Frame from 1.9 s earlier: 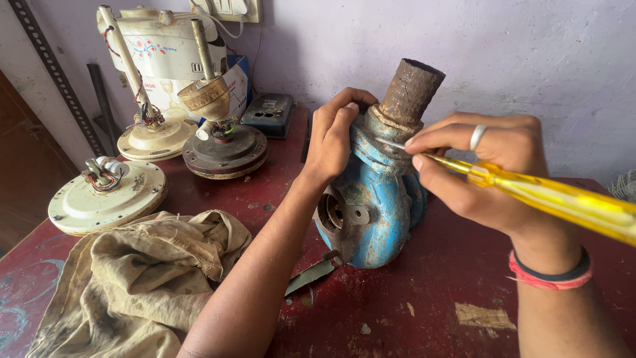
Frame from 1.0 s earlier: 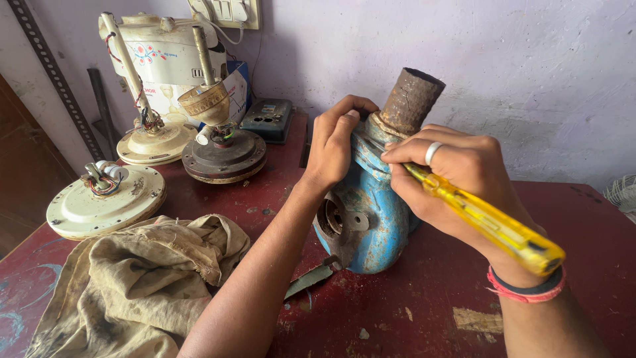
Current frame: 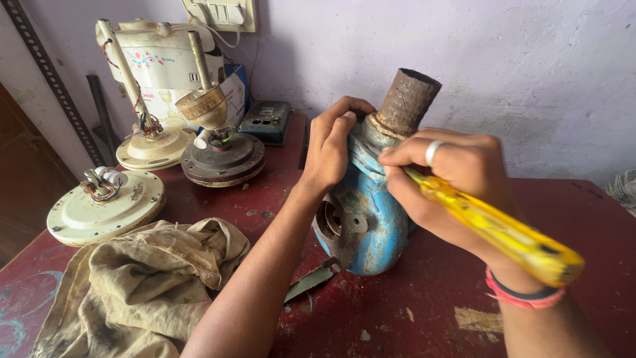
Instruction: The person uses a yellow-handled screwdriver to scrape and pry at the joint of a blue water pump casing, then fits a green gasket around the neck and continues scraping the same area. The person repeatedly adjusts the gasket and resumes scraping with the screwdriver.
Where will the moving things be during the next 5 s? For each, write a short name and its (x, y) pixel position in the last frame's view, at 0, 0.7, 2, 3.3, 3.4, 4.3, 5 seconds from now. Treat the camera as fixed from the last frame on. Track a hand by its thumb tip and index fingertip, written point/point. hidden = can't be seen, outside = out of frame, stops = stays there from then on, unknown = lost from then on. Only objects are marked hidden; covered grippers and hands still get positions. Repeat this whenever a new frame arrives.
yellow-handled screwdriver: (442, 192) (459, 182) (533, 133) (502, 124) (509, 119) (487, 159) (477, 167)
left hand: (347, 115)/(369, 112) (349, 115)/(370, 111) (346, 114)/(368, 111) (347, 120)/(365, 110) (346, 120)/(365, 110) (354, 124)/(372, 112) (357, 128)/(375, 114)
right hand: (381, 158)/(379, 153) (385, 154)/(381, 146) (448, 128)/(455, 120) (437, 118)/(448, 121) (438, 118)/(447, 121) (416, 123)/(423, 138) (415, 123)/(421, 145)

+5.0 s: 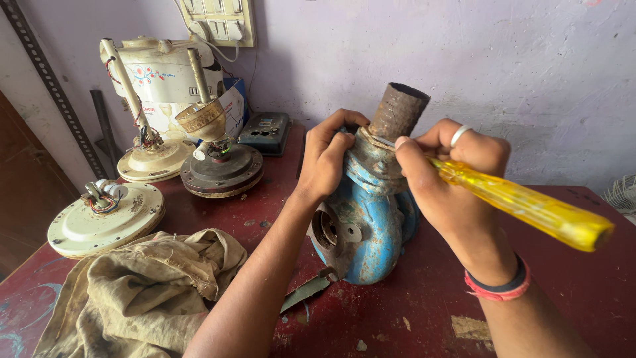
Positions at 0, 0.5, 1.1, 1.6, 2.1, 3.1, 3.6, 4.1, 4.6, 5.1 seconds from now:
yellow-handled screwdriver: (460, 175) (466, 174) (465, 176) (446, 182) (450, 185) (490, 162) (496, 154) (500, 142) (514, 133) (504, 144)
left hand: (347, 138)/(366, 124) (346, 137)/(365, 124) (346, 136)/(364, 123) (345, 137)/(363, 123) (341, 134)/(359, 121) (339, 134)/(359, 122) (338, 134)/(358, 122) (334, 130)/(353, 121) (339, 133)/(357, 122) (341, 136)/(360, 123)
right hand: (400, 134)/(407, 155) (409, 132)/(418, 162) (398, 133)/(409, 156) (388, 148)/(393, 146) (394, 158)/(394, 146) (418, 147)/(415, 141) (424, 145)/(422, 141) (434, 136)/(431, 138) (442, 129)/(442, 141) (423, 130)/(422, 148)

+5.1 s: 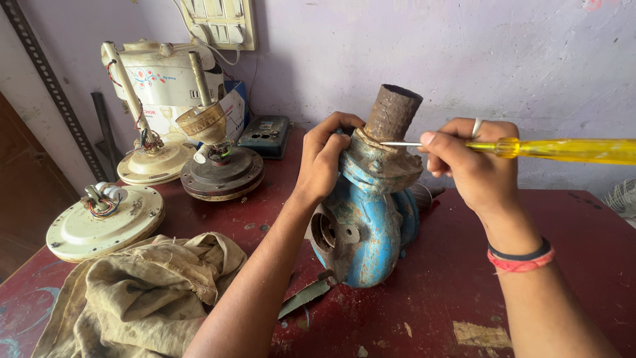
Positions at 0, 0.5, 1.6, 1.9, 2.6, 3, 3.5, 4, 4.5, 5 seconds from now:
yellow-handled screwdriver: (510, 148) (485, 171) (451, 197) (442, 190) (523, 216) (472, 257) (445, 286) stops
blue water pump casing with rusty pipe: (369, 204) (367, 201) (372, 211) (372, 211) (372, 212) (376, 240) (376, 226) (374, 214) stops
left hand: (342, 139)/(362, 127) (339, 135)/(358, 125) (353, 145)/(370, 131) (355, 146)/(372, 132) (356, 149)/(373, 135) (357, 172)/(377, 156) (355, 163)/(375, 149) (352, 151)/(370, 139) (357, 153)/(373, 140) (351, 150)/(366, 138)
right hand: (426, 134)/(424, 152) (409, 135)/(407, 154) (396, 138)/(408, 164) (395, 140)/(409, 165) (503, 224)/(491, 224) (480, 273)/(482, 276) (450, 245)/(460, 244) (386, 151)/(398, 92) (389, 153)/(406, 105) (379, 144)/(403, 100)

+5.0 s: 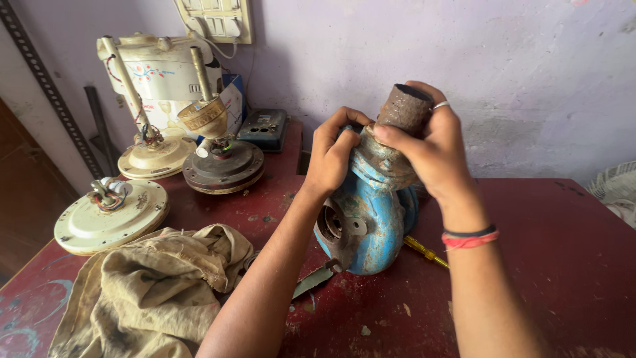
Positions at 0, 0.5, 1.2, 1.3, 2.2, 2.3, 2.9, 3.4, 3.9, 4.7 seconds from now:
green gasket strip: (312, 279) (312, 279) (328, 293) (332, 283) (385, 146) (383, 138) (383, 142) (387, 147) (383, 148) (389, 142)
left hand: (352, 136)/(366, 125) (335, 136)/(332, 125) (305, 288)/(297, 289) (300, 288)/(294, 287) (361, 135)/(383, 127) (358, 133)/(380, 126) (360, 136)/(385, 128) (361, 133)/(388, 124) (358, 137)/(383, 133) (375, 138)/(388, 132)
right hand: (378, 130)/(401, 88) (396, 130)/(407, 86) (423, 128)/(408, 100) (423, 128)/(409, 100) (419, 126)/(410, 100) (419, 125)/(409, 100) (422, 120)/(408, 106) (428, 117)/(412, 107) (431, 111)/(411, 104) (435, 112)/(413, 109)

